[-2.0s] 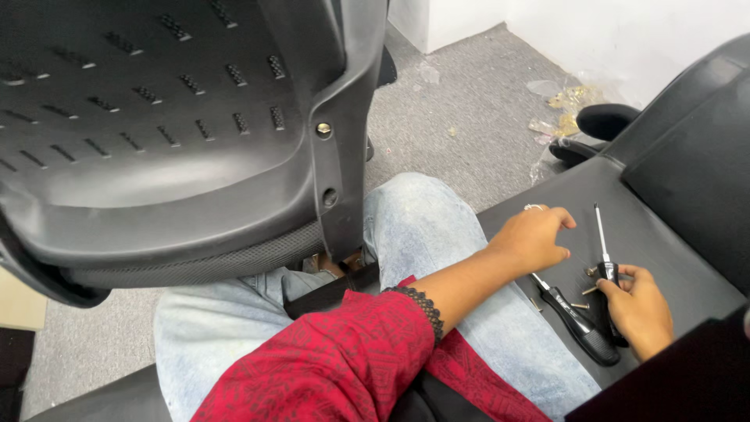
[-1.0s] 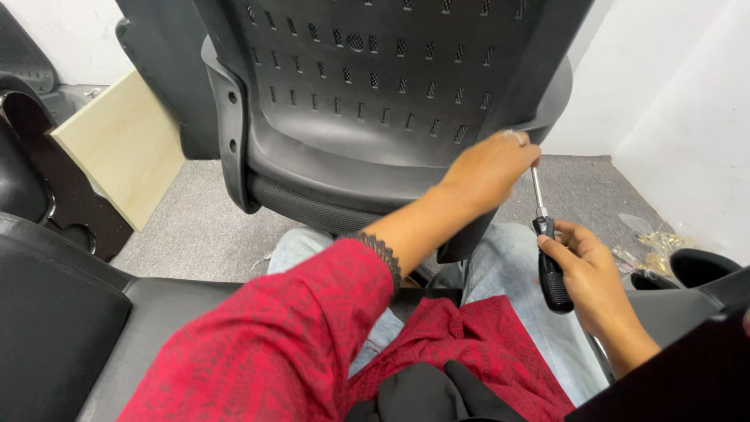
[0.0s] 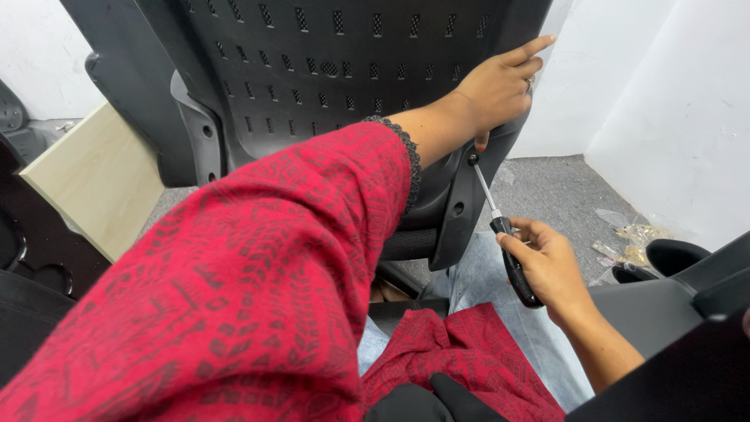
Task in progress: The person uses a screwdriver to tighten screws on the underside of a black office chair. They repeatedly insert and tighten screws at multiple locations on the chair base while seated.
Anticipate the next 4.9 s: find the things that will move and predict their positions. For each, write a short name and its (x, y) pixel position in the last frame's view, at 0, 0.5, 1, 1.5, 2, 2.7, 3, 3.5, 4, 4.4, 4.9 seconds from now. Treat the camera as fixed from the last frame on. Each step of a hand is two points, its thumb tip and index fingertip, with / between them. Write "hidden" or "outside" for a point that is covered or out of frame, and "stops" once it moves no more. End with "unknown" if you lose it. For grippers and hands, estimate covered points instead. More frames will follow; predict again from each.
black-handled Phillips screwdriver: (505, 233) (499, 226) (475, 226) (483, 226) (485, 218) (480, 218) (484, 214) stops
black office chair: (337, 120) (334, 119) (326, 118) (323, 110) stops
left hand: (476, 140)/(495, 93) (475, 142)/(507, 90) (518, 97)/(513, 83) (488, 113)/(497, 95) (489, 114)/(497, 99) (498, 103)/(497, 95) (499, 97)/(495, 91) (496, 102)/(494, 95) (501, 98)/(497, 93) (506, 96)/(501, 92) (510, 96)/(504, 92)
right hand: (501, 235)/(506, 223) (496, 226)/(498, 219) (486, 221)/(464, 230) (473, 250)/(492, 224) (503, 220)/(485, 225) (499, 226)/(487, 228) (479, 239)/(501, 220) (501, 215)/(499, 219) (498, 214)/(491, 198) (473, 243)/(489, 195) (496, 209)/(491, 201)

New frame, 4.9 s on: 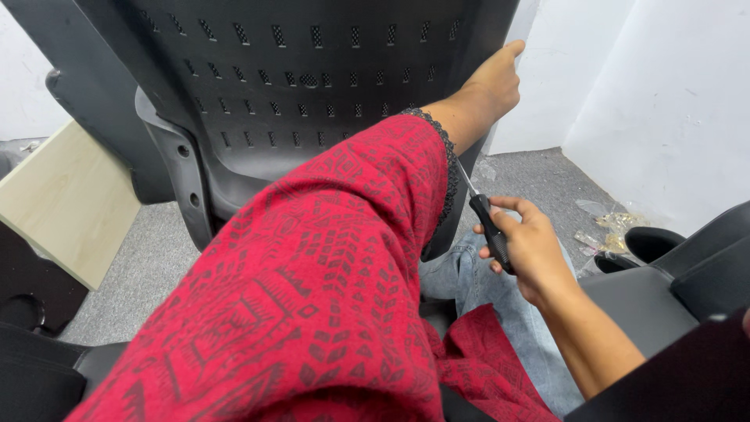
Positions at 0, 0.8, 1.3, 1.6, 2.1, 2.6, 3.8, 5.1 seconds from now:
left hand: (498, 99)/(492, 95) (497, 101)/(491, 97) (498, 98)/(490, 96) (495, 101)/(488, 98) (496, 100)/(487, 99) (493, 99)/(484, 97) (494, 100)/(487, 96) (381, 203)/(392, 221)
right hand: (494, 208)/(488, 201) (502, 202)/(488, 195) (488, 222)/(497, 200) (506, 200)/(490, 198) (495, 207)/(482, 215) (477, 221)/(487, 205) (485, 210)/(490, 199) (486, 234)/(491, 222)

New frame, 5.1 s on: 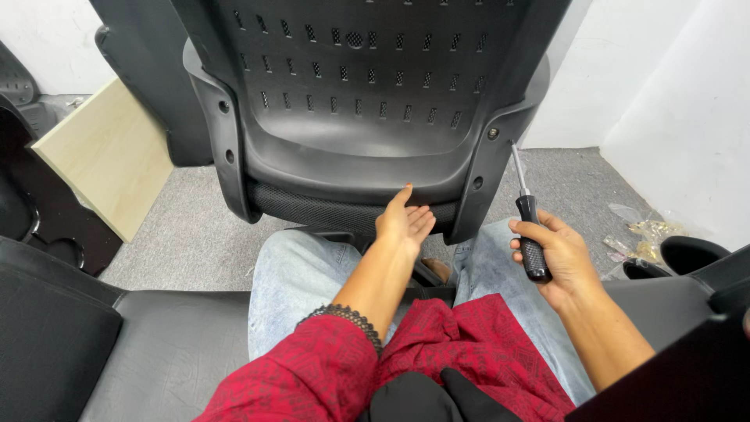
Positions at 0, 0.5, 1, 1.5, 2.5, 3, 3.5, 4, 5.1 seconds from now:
black-handled Phillips screwdriver: (527, 211) (521, 215) (511, 215) (523, 211) (530, 204) (538, 204) (535, 201) (526, 196) (517, 189)
left hand: (408, 186)/(416, 206) (403, 178)/(407, 201) (403, 166)/(416, 195) (405, 182)/(425, 207) (467, 201)/(453, 212) (511, 139)/(514, 133) (513, 118)/(535, 64) (527, 92)/(547, 63) (528, 84)/(526, 77)
right hand: (516, 224)/(520, 213) (508, 227)/(514, 214) (502, 227)/(509, 213) (514, 226)/(525, 207) (524, 217)/(531, 199) (527, 217)/(534, 199) (526, 214)/(530, 198) (515, 231)/(540, 191) (537, 188)/(520, 187)

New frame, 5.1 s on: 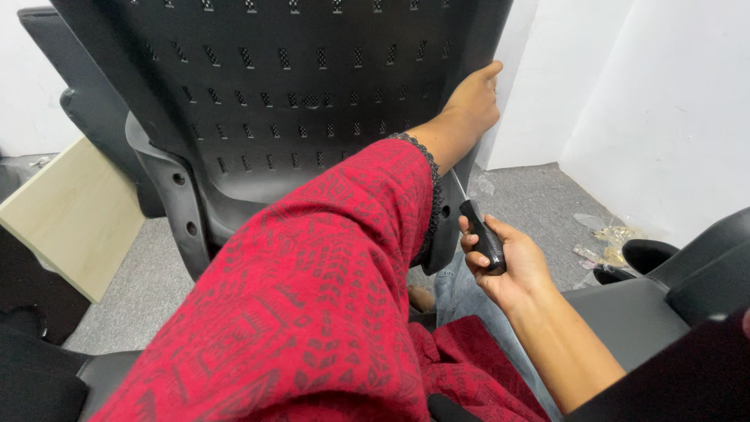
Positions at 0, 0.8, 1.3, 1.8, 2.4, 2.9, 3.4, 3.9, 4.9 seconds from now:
right hand: (490, 215)/(475, 215) (489, 220)/(476, 215) (478, 236)/(488, 216) (482, 230)/(489, 212) (484, 212)/(474, 218) (486, 215)/(490, 204) (491, 216)/(478, 221) (470, 212)/(479, 194) (479, 218)/(475, 223)

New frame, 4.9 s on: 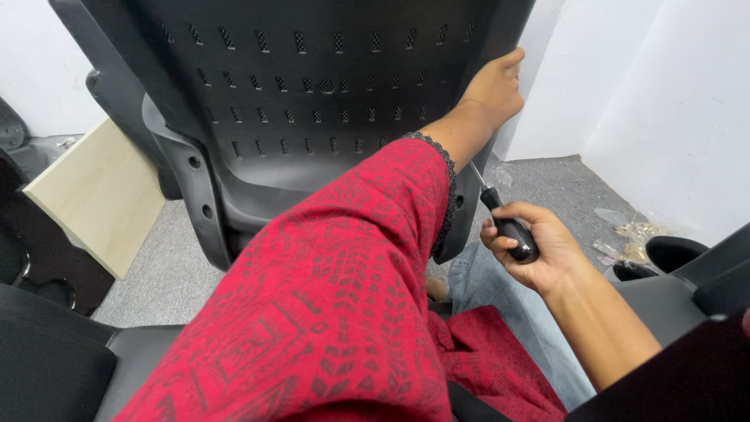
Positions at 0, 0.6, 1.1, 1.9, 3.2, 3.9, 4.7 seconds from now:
black-handled Phillips screwdriver: (496, 206) (494, 202) (505, 201) (482, 201) (489, 208) (497, 198) (532, 246)
black office chair: (329, 134) (324, 132) (320, 134) (320, 131) (312, 129) (304, 131) (311, 128)
left hand: (501, 103)/(496, 96) (500, 103)/(493, 97) (494, 106)/(487, 101) (494, 103)/(487, 96) (482, 105)/(478, 98) (477, 105)/(472, 100) (463, 183)/(472, 178)
right hand: (500, 211)/(495, 216) (501, 205)/(499, 196) (520, 200)/(501, 203) (483, 208)/(487, 192) (485, 221)/(491, 198) (512, 192)/(494, 198) (539, 258)/(531, 238)

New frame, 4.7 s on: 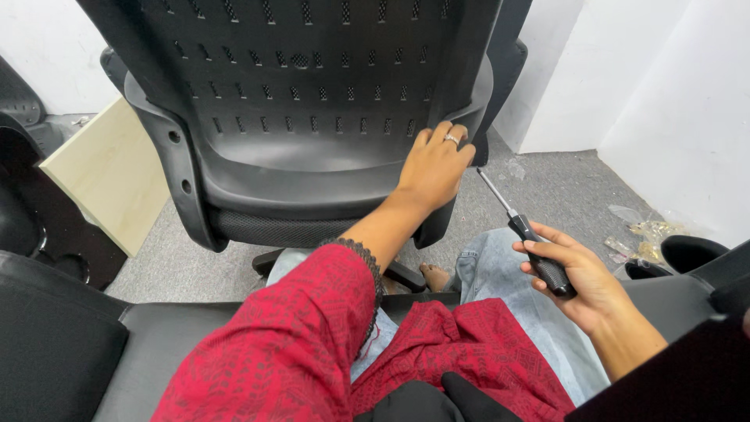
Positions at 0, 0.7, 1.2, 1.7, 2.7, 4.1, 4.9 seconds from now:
black-handled Phillips screwdriver: (524, 231) (611, 303) (702, 404) (697, 386) (685, 363) hidden hidden
black office chair: (309, 115) (288, 133) (288, 133) (288, 133) (288, 133) (314, 114) (315, 113)
brass screw: hidden hidden (657, 369) (657, 369) hidden (435, 179) (435, 180)
left hand: (455, 168)/(465, 162) (582, 304)/(588, 287) (599, 349)/(605, 344) (617, 373)/(627, 365) (603, 347)/(606, 326) (406, 196)/(409, 201) (400, 191)/(404, 199)
right hand: (530, 244)/(525, 224) (608, 336)/(609, 312) (692, 421)/outside (686, 399)/(712, 391) (616, 332)/(618, 327) (438, 184)/(437, 176) (438, 184)/(440, 175)

